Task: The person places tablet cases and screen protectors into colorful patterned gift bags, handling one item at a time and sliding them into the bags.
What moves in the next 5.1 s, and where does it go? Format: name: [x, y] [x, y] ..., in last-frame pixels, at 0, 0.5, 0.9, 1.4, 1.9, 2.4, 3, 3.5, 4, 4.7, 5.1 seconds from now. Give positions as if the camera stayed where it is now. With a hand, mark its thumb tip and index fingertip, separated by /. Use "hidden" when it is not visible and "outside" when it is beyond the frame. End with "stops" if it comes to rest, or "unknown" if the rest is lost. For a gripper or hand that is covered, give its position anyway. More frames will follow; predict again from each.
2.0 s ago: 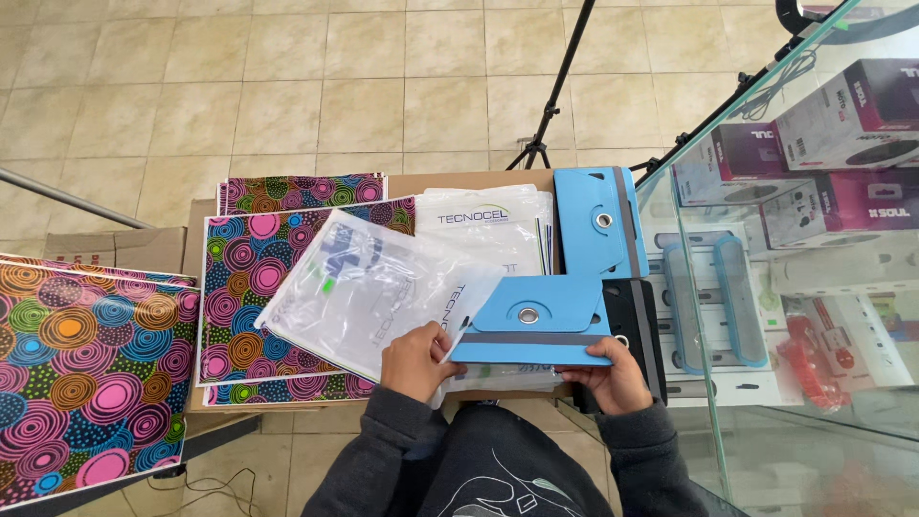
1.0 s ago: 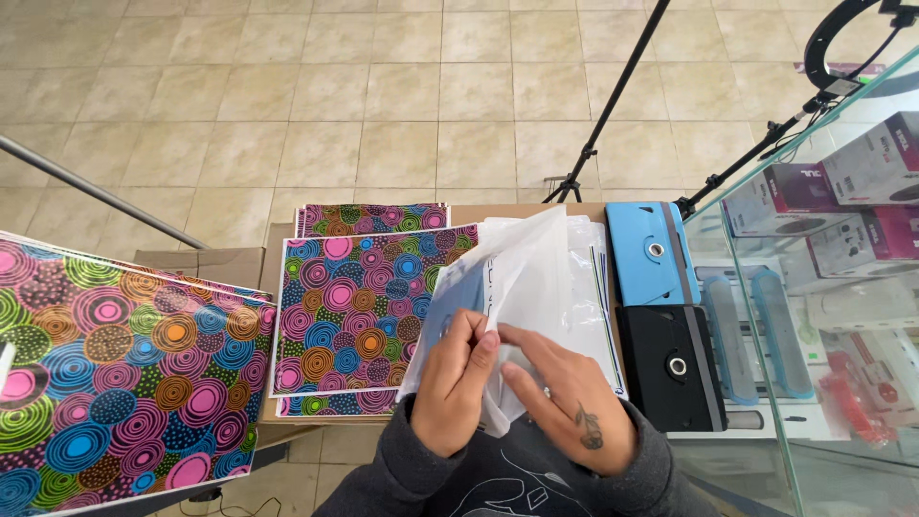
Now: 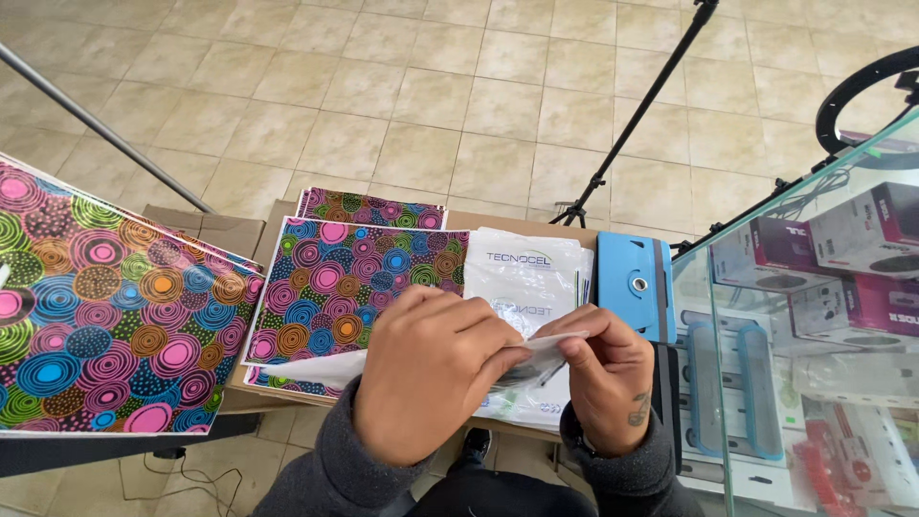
blue tablet case: hidden hidden hidden [461, 333] [423, 341] [409, 339] [384, 329] [371, 320] [339, 320] [585, 309] [573, 332]
white and clear Tecnocel pouch: [459, 359] [510, 344] [476, 325] [458, 321] [429, 326] [418, 321] [398, 315] [385, 306] [392, 302] [622, 291] [614, 307]
left hand: [530, 345]/[512, 346] [533, 350]/[525, 328] [522, 325]/[501, 331] [476, 308]/[457, 296] [427, 306]/[423, 297] [410, 300]/[403, 297] [388, 296]/[377, 293] [371, 275]/[367, 280] [371, 246]/[357, 254] [452, 330]/[443, 324] [464, 352]/[441, 335]
right hand: [568, 337]/[560, 343] [601, 354]/[640, 302] [549, 335]/[533, 317] [488, 323]/[486, 283] [449, 323]/[451, 303] [443, 308]/[456, 313] [422, 296]/[434, 299] [416, 286]/[421, 289] [498, 368]/[499, 362] [613, 351]/[638, 318] [607, 364]/[633, 335]

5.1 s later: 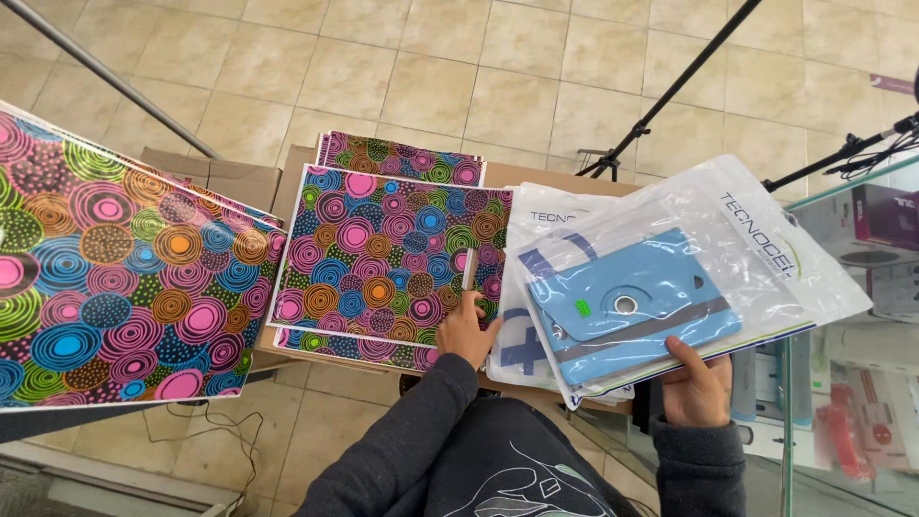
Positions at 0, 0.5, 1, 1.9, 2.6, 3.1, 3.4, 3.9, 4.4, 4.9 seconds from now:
blue tablet case: [632, 304] [606, 301] [580, 307] [536, 286] [547, 239] hidden hidden hidden hidden hidden
white and clear Tecnocel pouch: [682, 280] [636, 262] [607, 268] [579, 267] [610, 187] hidden hidden hidden hidden hidden
colorful circle-patterned gift bag: [391, 258] [382, 261] [390, 255] [414, 305] [459, 260] [465, 264] [402, 274] [190, 300] [155, 293] [119, 273]
left hand: [504, 319]/[480, 300] [478, 323]/[477, 318] [477, 331]/[477, 308] [535, 351]/[542, 310] [451, 173]/[413, 162] [332, 207]/[299, 183] [211, 262]/[172, 243] [21, 455]/[18, 469] [23, 390]/[39, 424] [228, 356]/[208, 357]
right hand: [672, 341]/[700, 310] [650, 313]/[671, 284] [612, 309]/[638, 275] [544, 318]/[533, 319] [571, 325]/[630, 270] [663, 310]/[751, 259] [604, 233]/[658, 178] [242, 111]/[215, 42] [146, 138]/[128, 115] [314, 137]/[314, 115]

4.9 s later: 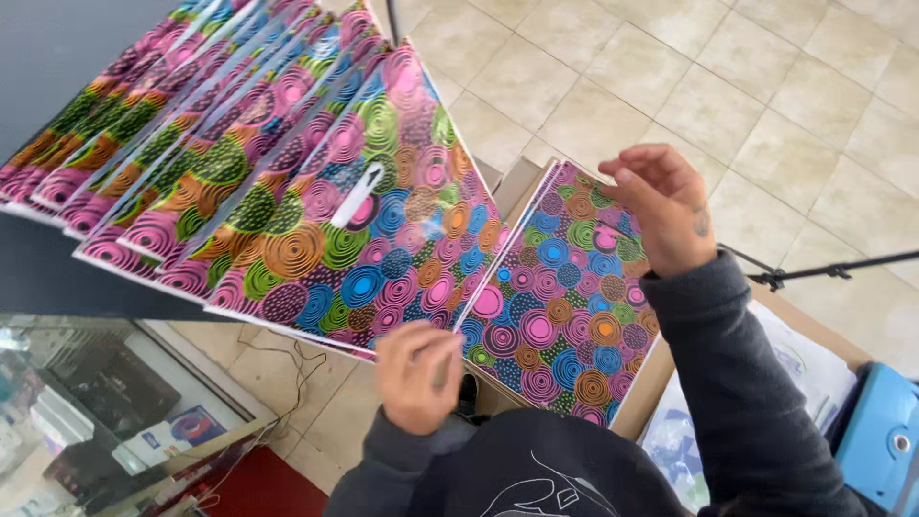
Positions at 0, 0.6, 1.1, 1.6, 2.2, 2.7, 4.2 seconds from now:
colorful circle-patterned gift bag: [563, 294] [569, 309] [597, 290] [669, 288] [614, 334] [588, 339] [574, 325]
left hand: [444, 339]/[434, 336] [527, 405]/[546, 398] [542, 340]/[557, 338] [764, 382]/[746, 384] [509, 288]/[518, 301] [567, 372]/[578, 358] [589, 442]/[605, 419]
right hand: [611, 176]/[619, 155] [669, 458]/[667, 450] [649, 440]/[661, 425] [744, 329]/[783, 258] [638, 433]/[628, 426] [599, 432]/[613, 416] [656, 442]/[689, 438]

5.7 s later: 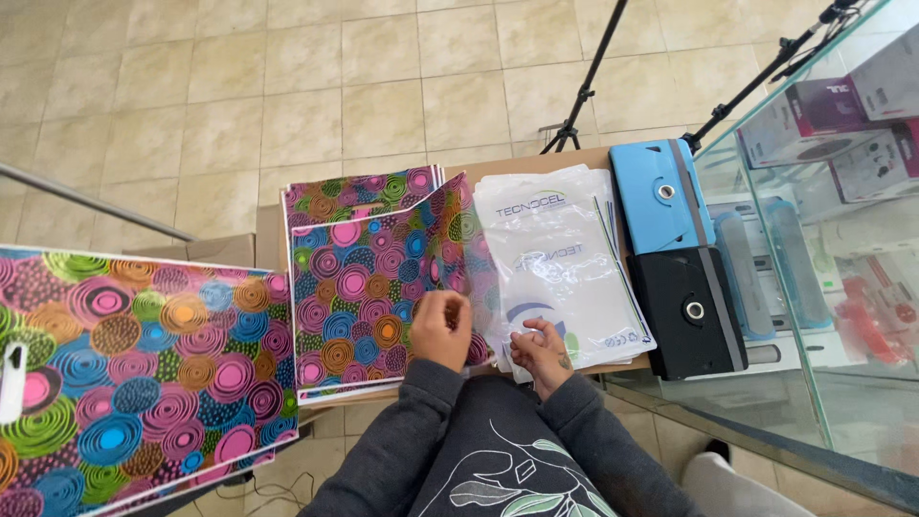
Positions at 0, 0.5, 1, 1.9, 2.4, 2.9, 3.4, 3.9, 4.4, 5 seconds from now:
colorful circle-patterned gift bag: [385, 299] [397, 280] [397, 280] [408, 302] [359, 307] [330, 295] stops
black tablet case: [688, 312] [688, 312] [679, 309] [660, 286] [673, 277] [696, 287] [681, 283] [682, 285] [645, 291] [618, 283]
white and clear Tecnocel pouch: [557, 270] [557, 270] [557, 270] [557, 270] [557, 270] [558, 268] [462, 259] [478, 282] [460, 273] [470, 272]
left hand: [450, 293]/[450, 296] [620, 327]/[606, 319] [636, 286]/[610, 287] [475, 287]/[457, 279] [407, 291]/[368, 276] [493, 268]/[478, 264] [435, 204]/[445, 197] [585, 298]/[546, 284] [532, 315]/[524, 300] [543, 320]/[539, 310]
right hand: [510, 332]/[524, 321] [609, 354]/[612, 353] [668, 375]/[669, 376] [688, 308]/[686, 309] [709, 296]/[709, 301] [732, 309]/[729, 314] [718, 306]/[716, 312] [692, 321]/[728, 284] [678, 315]/[699, 282] [628, 312]/[644, 291]

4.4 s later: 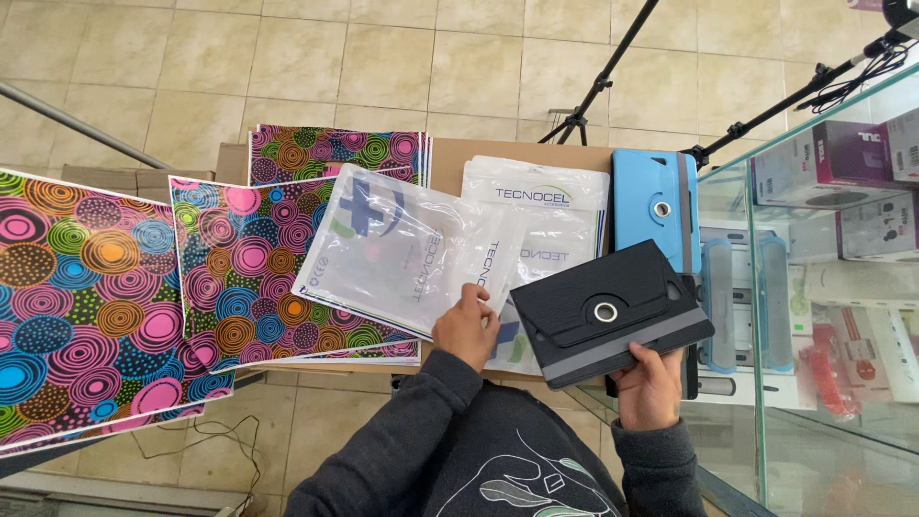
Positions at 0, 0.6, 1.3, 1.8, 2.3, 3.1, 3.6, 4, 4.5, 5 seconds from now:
black tablet case: [609, 313] [583, 301] [441, 280] [275, 270] [306, 306] [343, 350] [349, 349] [346, 348] [340, 347] [334, 342]
white and clear Tecnocel pouch: [414, 261] [419, 266] [343, 325] [339, 280] [238, 343] [316, 323] [319, 325] [327, 325] [328, 319] [335, 318]
left hand: [490, 315]/[484, 297] [494, 327]/[490, 317] [451, 340]/[424, 344] [345, 327]/[304, 346] [303, 357]/[231, 361] [372, 297]/[365, 292] [379, 294]/[368, 290] [363, 307]/[357, 302] [358, 323]/[348, 283] [337, 309]/[323, 303]
right hand: [637, 344]/[667, 313] [587, 331]/[608, 313] [493, 342]/[531, 295] [374, 391]/[352, 314] [344, 338]/[352, 325] [403, 296]/[409, 286] [408, 294]/[421, 302] [411, 303]/[438, 264] [410, 302]/[432, 273] [417, 304]/[438, 266]

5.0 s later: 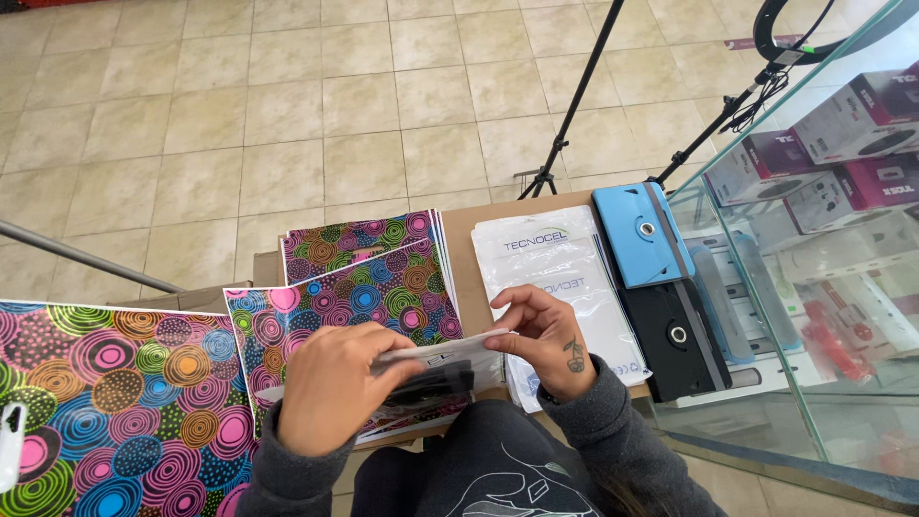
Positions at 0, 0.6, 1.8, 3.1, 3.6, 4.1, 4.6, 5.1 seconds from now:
colorful circle-patterned gift bag: [327, 319] [327, 319] [327, 319] [327, 319] [351, 351] [359, 353] [366, 355] [374, 357]
black tablet case: [434, 385] [416, 383] [382, 397] [514, 334] [587, 255] [587, 309] [562, 327] [548, 334]
white and clear Tecnocel pouch: [424, 368] [412, 369] [378, 390] [526, 281] [581, 211] [590, 272] [561, 298] [550, 309]
left hand: [421, 362]/[406, 360] [404, 363]/[395, 351] [360, 393]/[350, 362] [519, 267]/[492, 290] [457, 333]/[446, 327] [462, 372]/[469, 362] [468, 395]/[461, 381] [465, 383]/[467, 385]
right hand: [485, 343]/[495, 307] [427, 339]/[446, 339] [360, 356]/[386, 364] [552, 330]/[528, 306] [640, 269]/[631, 231] [636, 312]/[635, 265] [602, 319]/[599, 283] [581, 322]/[586, 293]

